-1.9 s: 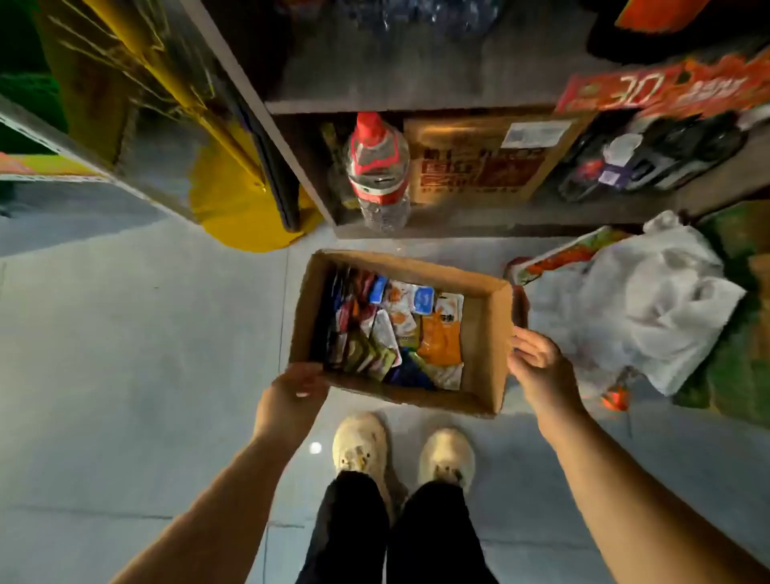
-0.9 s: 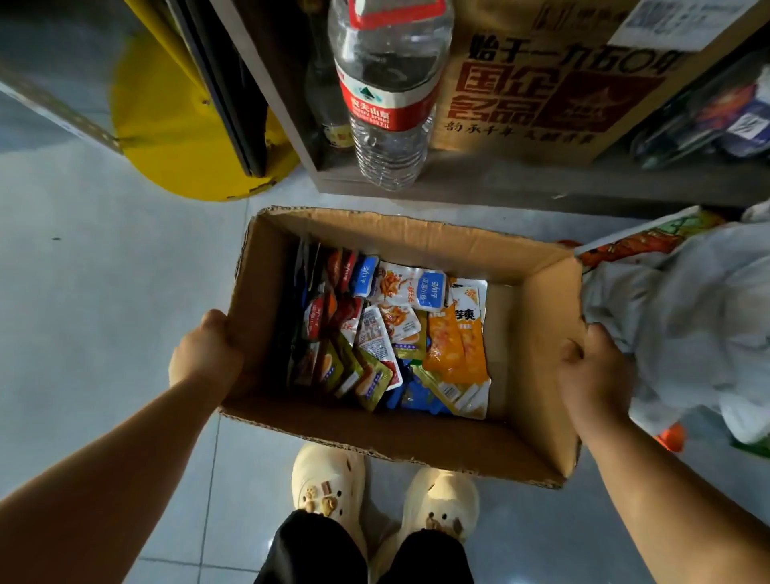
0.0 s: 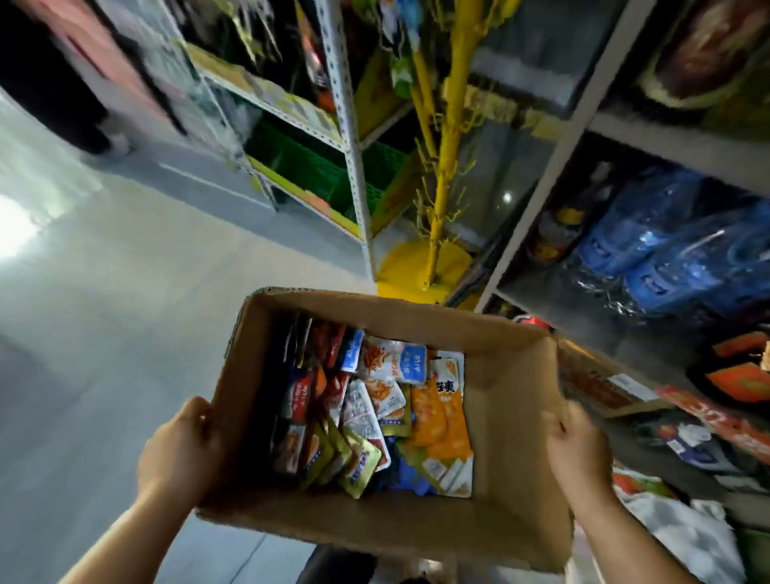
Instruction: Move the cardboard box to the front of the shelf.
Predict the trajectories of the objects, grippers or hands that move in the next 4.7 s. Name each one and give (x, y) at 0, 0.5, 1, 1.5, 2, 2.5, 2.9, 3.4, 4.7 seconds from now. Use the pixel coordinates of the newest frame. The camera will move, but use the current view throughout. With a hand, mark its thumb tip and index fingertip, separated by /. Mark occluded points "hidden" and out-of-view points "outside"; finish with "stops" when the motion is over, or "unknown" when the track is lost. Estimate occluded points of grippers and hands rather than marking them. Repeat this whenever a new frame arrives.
open cardboard box: (387, 424) (162, 352) (17, 214) outside outside outside outside outside outside
left hand: (212, 422)/(213, 422) outside outside outside outside outside outside outside outside
right hand: (545, 410)/(542, 423) (287, 252)/(288, 258) (99, 118)/(110, 124) outside outside outside outside outside outside

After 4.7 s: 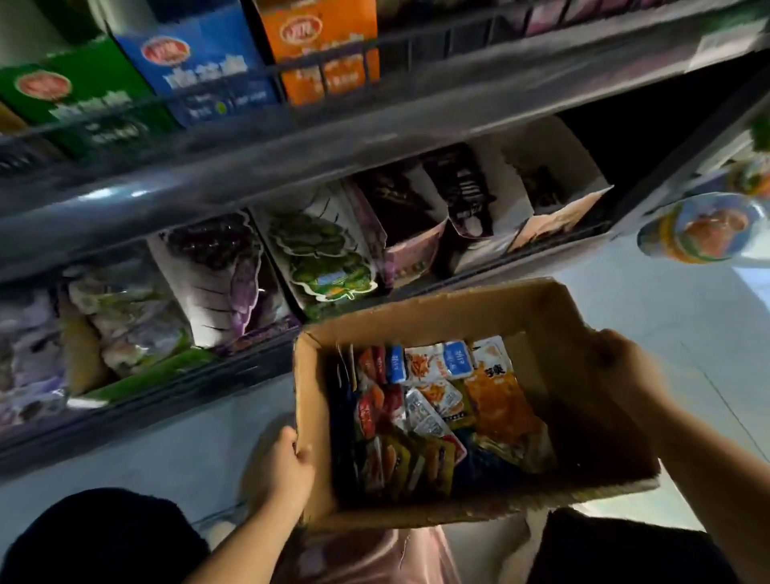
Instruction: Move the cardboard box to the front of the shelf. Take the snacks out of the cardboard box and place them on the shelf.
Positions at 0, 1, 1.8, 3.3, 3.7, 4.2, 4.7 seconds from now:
open cardboard box: (463, 407) (363, 425) (328, 443) (328, 426) (340, 429) (299, 526) (299, 526)
green konjac snack packet: hidden hidden hidden (290, 397) (304, 397) (335, 406) (300, 414)
blue fish snack packet: hidden hidden hidden hidden hidden (369, 450) (338, 478)
left hand: (298, 440)/(294, 453) (241, 434)/(232, 422) (221, 433)/(212, 414) (226, 425)/(213, 411) (225, 426)/(212, 414) (314, 401)/(284, 348) (316, 430)/(310, 369)
right hand: (587, 363)/(579, 354) (473, 364)/(470, 351) (434, 358)/(441, 337) (300, 404)/(301, 389) (322, 397)/(327, 391) (355, 392)/(360, 383) (326, 394)/(325, 398)

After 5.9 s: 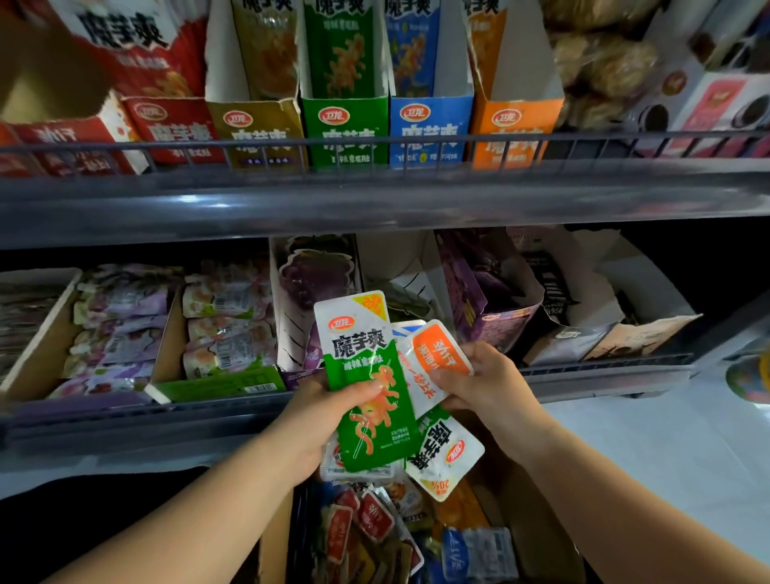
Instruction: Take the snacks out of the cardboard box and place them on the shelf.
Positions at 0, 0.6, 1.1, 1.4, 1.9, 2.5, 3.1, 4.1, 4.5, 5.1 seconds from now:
green konjac snack packet: (366, 379) (377, 399) (406, 370) (417, 383) (469, 303) outside (346, 28) (354, 33) (351, 27) outside
orange fish snack packet: (423, 371) (422, 374) (440, 350) (376, 419) (347, 312) (224, 173) (212, 169) (244, 154) (247, 131) (239, 138)
orange fish snack packet: (355, 458) (362, 470) (360, 427) (361, 433) (305, 374) (195, 258) (185, 243) (213, 226) (219, 204) (217, 211)
bunch of green and blue snack packets: (427, 434) (422, 462) (421, 456) (417, 478) (390, 393) (293, 255) (270, 238) (298, 215) (304, 198) (300, 204)
left hand: (385, 384)/(382, 369) (397, 394)/(390, 380) (386, 399)/(387, 387) (392, 409)/(397, 394) (335, 329)/(330, 317) (217, 196)/(206, 182) (203, 193)/(196, 179) (228, 173)/(226, 169) (229, 161)/(244, 150) (228, 167)/(225, 154)
right hand: (424, 369)/(437, 361) (396, 394)/(425, 350) (435, 342)/(433, 340) (414, 349)/(423, 342) (490, 272)/(502, 275) outside outside outside outside outside

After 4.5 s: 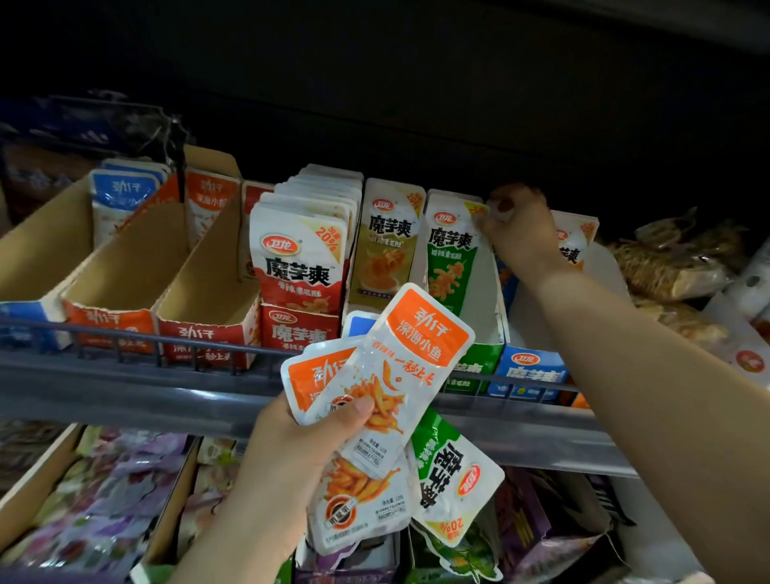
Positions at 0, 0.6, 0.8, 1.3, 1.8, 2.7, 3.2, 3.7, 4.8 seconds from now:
orange fish snack packet: (389, 378) (375, 375) (365, 377) (325, 391) (181, 131) (177, 197) (199, 233) (189, 241) (72, 247)
orange fish snack packet: (349, 452) (339, 449) (328, 456) (260, 501) (86, 511) (30, 458) (3, 463) outside (28, 414)
bunch of green and blue snack packets: (440, 464) (428, 460) (424, 469) (372, 529) (194, 512) (116, 449) (91, 455) (63, 461) (102, 554)
left hand: (375, 417)/(374, 385) (359, 404)/(356, 387) (351, 413)/(349, 390) (295, 450)/(302, 411) (116, 422)/(124, 431) (56, 382)/(50, 384) unknown
right hand: (477, 207)/(496, 184) (491, 184)/(502, 174) (424, 256)/(429, 248) (353, 334)/(360, 334) (213, 70)/(207, 51) (163, 152)/(171, 141) (194, 191)/(204, 173) (179, 170)/(184, 149) (50, 387)/(72, 388)

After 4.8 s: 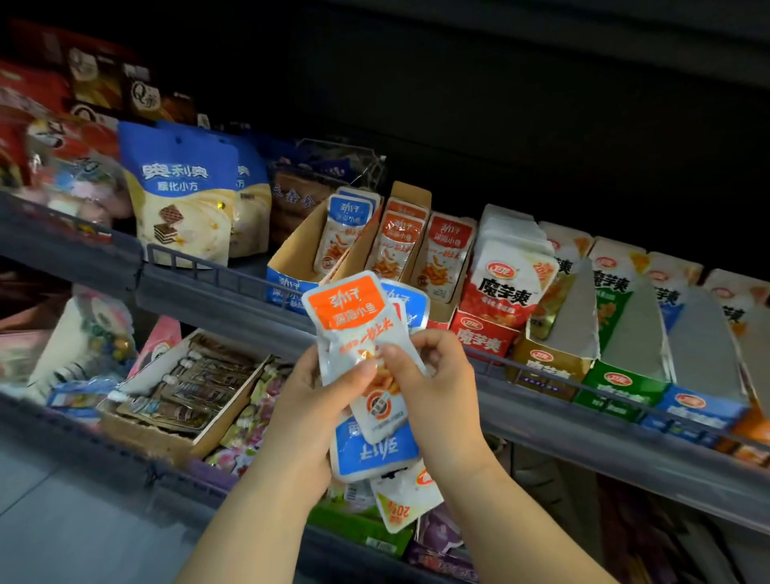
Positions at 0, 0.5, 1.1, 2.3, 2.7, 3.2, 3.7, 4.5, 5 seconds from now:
orange fish snack packet: (366, 355) (345, 362) (367, 353) (405, 202) (391, 238) (389, 255) (387, 255) (377, 251) (377, 251)
blue fish snack packet: (371, 421) (340, 427) (331, 396) (300, 382) (304, 383) (301, 382) (307, 380) (330, 367) (350, 302)
red fish snack packet: hidden hidden hidden hidden hidden hidden hidden (346, 332) (292, 347)
bunch of green and blue snack packets: (403, 452) (355, 468) (341, 462) (305, 420) (309, 420) (307, 417) (310, 421) (358, 422) (333, 402)
left hand: (380, 360)/(372, 346) (348, 371)/(345, 354) (344, 363)/(338, 350) (301, 345)/(290, 343) (307, 349)/(297, 346) (303, 346)/(291, 345) (309, 347)/(299, 340) (330, 336)/(318, 328) (309, 346)/(293, 332)
right hand: (377, 342)/(398, 345) (356, 315)/(388, 275) (361, 287)/(363, 284) (428, 163)/(424, 159) (406, 198)/(397, 195) (407, 213)/(404, 207) (408, 205)/(419, 184) (356, 392)/(377, 396) (393, 311)/(392, 319)

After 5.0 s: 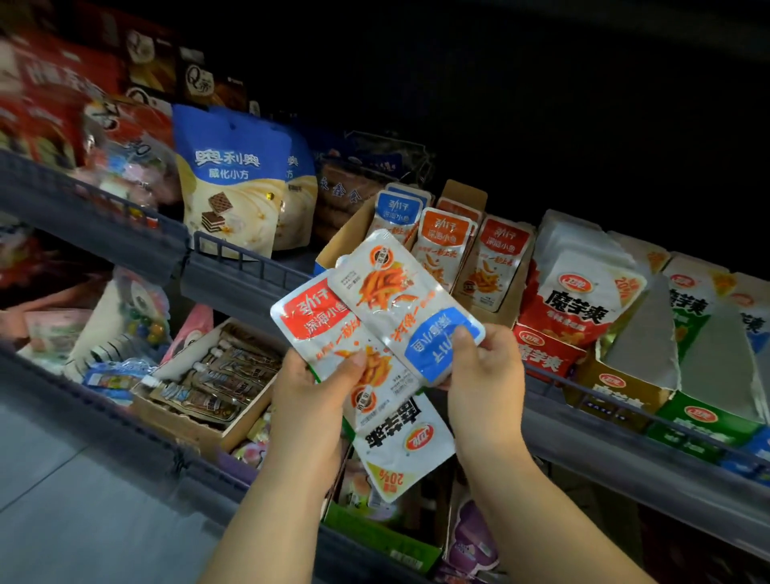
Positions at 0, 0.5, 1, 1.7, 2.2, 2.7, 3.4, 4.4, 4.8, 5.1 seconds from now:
blue fish snack packet: (405, 307) (423, 209) (381, 220) (378, 235) stops
red fish snack packet: (345, 352) (305, 351) (300, 345) (309, 348) (337, 359) (391, 354) (475, 239) (493, 263) stops
bunch of green and blue snack packets: (387, 415) (333, 402) (323, 397) (327, 396) (345, 418) (387, 436) (385, 415) (401, 387) (405, 389) (450, 419)
left hand: (363, 352)/(348, 336) (320, 349)/(303, 338) (310, 346)/(294, 334) (321, 350)/(303, 334) (350, 362)/(339, 346) (403, 378)/(396, 354) (396, 376)/(390, 353) (410, 362)/(403, 343) (415, 361)/(408, 342) (462, 386)/(453, 361)
right hand: (455, 321)/(457, 330) (462, 184)/(460, 185) (393, 163)/(386, 160) (390, 215)/(407, 178) (321, 290)/(314, 274) (381, 297)/(397, 283) (487, 194)/(493, 187) (510, 228)/(506, 221) (512, 221)/(506, 209) (547, 174)/(534, 170)

